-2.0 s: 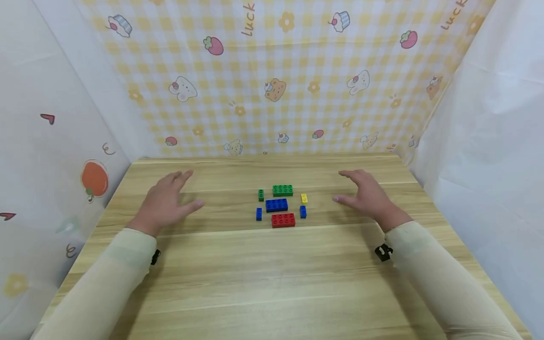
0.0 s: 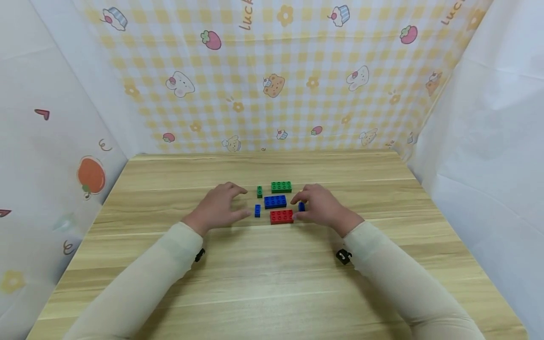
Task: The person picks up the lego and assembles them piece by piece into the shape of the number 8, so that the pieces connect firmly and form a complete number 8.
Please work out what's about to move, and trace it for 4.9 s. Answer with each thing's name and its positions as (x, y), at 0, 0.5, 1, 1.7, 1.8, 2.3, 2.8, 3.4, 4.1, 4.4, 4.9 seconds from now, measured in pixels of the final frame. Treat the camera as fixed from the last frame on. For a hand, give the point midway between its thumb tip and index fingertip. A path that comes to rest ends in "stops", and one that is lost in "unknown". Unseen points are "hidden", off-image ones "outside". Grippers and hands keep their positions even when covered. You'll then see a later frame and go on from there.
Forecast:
small blue lego brick: (258, 211) (258, 211) (258, 211) (258, 209) (258, 209) (263, 207) (269, 209) (273, 212) stops
left hand: (245, 203) (249, 203) (253, 208) (255, 211) (255, 211) (259, 211) (266, 213) (269, 215) stops

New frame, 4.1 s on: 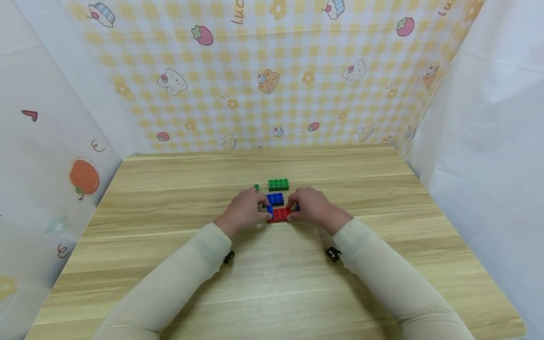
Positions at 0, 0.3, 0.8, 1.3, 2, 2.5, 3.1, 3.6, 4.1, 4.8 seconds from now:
right hand: (285, 216) (285, 216) (292, 206) (296, 206) (295, 207) (289, 208) (286, 211) stops

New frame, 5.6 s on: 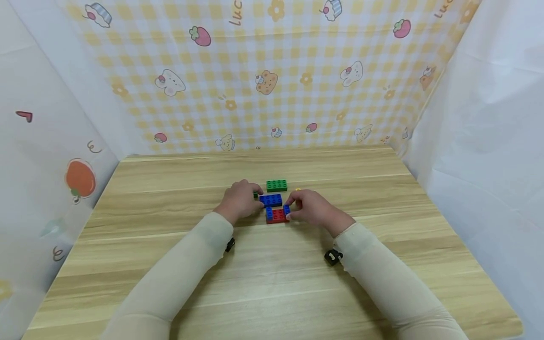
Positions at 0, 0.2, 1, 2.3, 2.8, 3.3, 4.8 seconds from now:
left hand: (260, 201) (260, 202) (260, 201) (263, 204) (265, 207) (266, 210) (266, 213)

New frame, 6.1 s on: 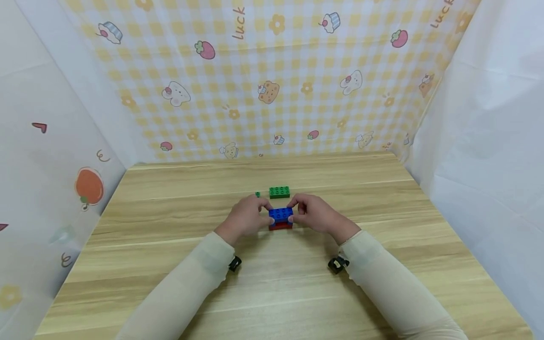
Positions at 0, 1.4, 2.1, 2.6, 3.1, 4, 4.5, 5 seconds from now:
small green lego brick: (258, 195) (258, 195) (257, 195) (258, 195) (257, 196) (260, 196) (266, 202) (270, 206)
left hand: (270, 218) (255, 199) (255, 196) (255, 198) (254, 198) (257, 197) (263, 203) (268, 209)

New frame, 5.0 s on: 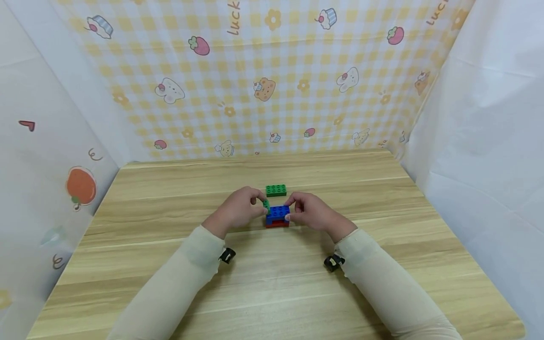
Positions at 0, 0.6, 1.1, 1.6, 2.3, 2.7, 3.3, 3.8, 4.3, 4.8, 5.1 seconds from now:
right hand: (282, 213) (282, 214) (283, 213) (282, 213) (292, 197) (295, 195) (294, 198) stops

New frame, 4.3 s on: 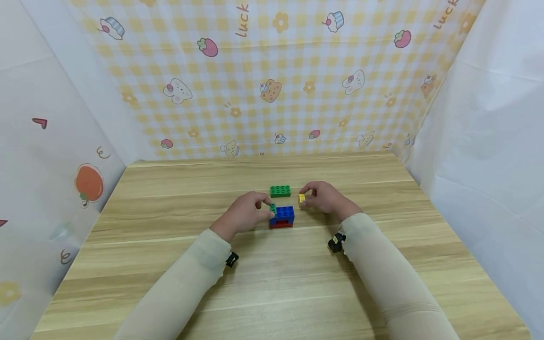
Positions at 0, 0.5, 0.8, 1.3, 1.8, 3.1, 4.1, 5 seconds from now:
small yellow lego brick: (302, 198) (302, 199) (301, 198) (299, 198) (299, 199) (292, 206) stops
right hand: (298, 200) (298, 201) (297, 201) (296, 199) (294, 201) (287, 209) stops

